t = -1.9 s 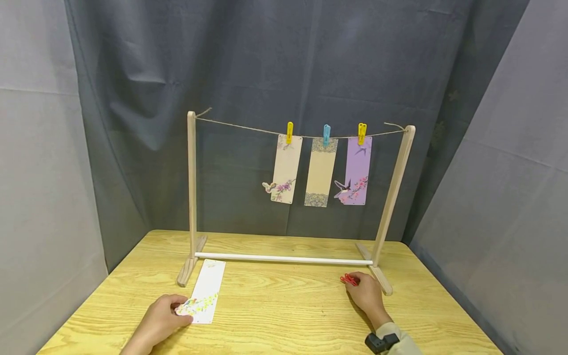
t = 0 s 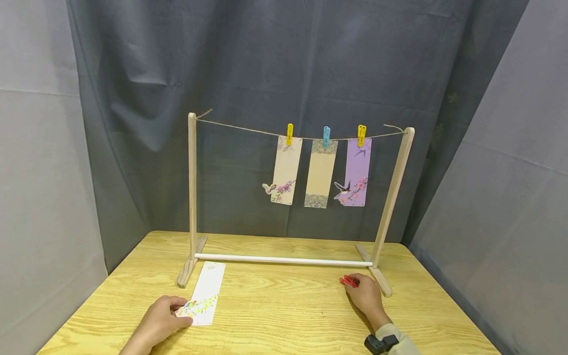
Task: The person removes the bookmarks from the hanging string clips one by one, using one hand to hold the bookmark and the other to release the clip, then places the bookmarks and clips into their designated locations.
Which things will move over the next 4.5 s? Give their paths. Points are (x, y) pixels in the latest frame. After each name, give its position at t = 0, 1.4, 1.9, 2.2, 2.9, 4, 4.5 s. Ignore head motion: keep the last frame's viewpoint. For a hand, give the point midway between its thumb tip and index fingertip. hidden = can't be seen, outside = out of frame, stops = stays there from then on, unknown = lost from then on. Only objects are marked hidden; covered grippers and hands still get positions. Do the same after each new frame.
right hand: (354, 278) (353, 278) (354, 278) (354, 278) (356, 273) (351, 259) (355, 254)

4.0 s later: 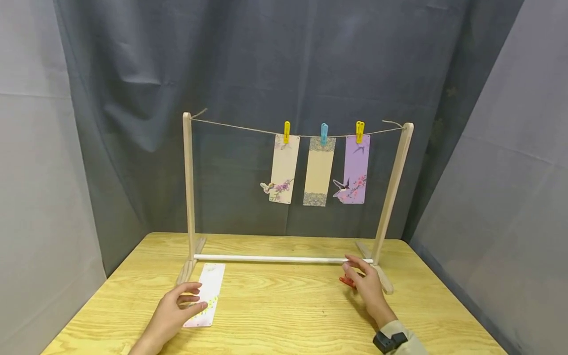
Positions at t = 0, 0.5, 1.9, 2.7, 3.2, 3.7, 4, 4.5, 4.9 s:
left hand: (215, 290) (222, 285) (243, 239) (259, 216) (262, 210) (270, 200) (276, 197) (281, 194) (286, 198)
right hand: (351, 257) (355, 252) (347, 219) (345, 195) (341, 187) (332, 177) (325, 170) (314, 159) (314, 147)

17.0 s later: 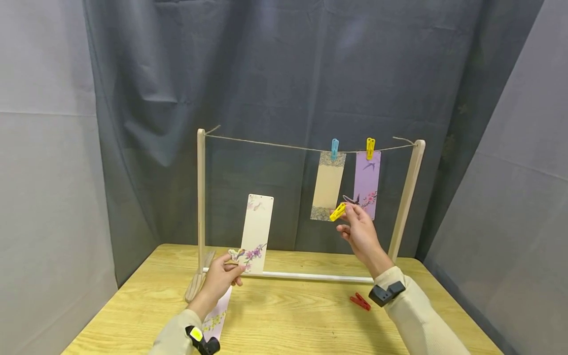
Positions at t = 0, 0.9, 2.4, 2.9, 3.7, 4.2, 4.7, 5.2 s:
cream bookmark with bird and purple flowers: (257, 234) (249, 248) (237, 264) (237, 270) (234, 278) (230, 284) (232, 297) (229, 305)
yellow clothespin: (338, 212) (341, 235) (372, 281) (377, 292) stops
left hand: (250, 264) (245, 278) (231, 298) (229, 304) (221, 313) (215, 317) (220, 310) (221, 313)
right hand: (350, 204) (353, 226) (383, 269) (384, 279) (381, 288) stops

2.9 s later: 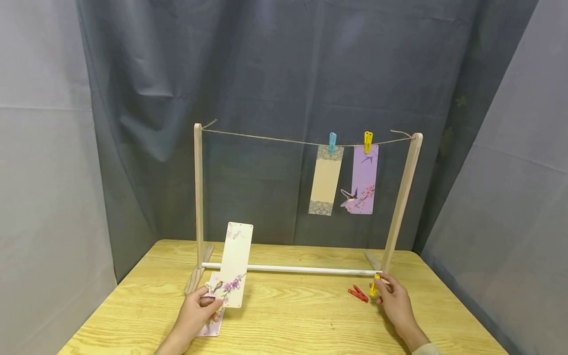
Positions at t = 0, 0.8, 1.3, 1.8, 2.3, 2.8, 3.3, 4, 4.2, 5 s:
cream bookmark with bird and purple flowers: (235, 265) (233, 273) (229, 279) (231, 292) (228, 300) (226, 301) (222, 302) (218, 306) stops
left hand: (228, 299) (220, 308) (214, 312) (219, 305) (220, 308) (219, 313) (215, 314) (213, 317) stops
right hand: (381, 273) (379, 281) (377, 281) (377, 282) (378, 282) (378, 284) stops

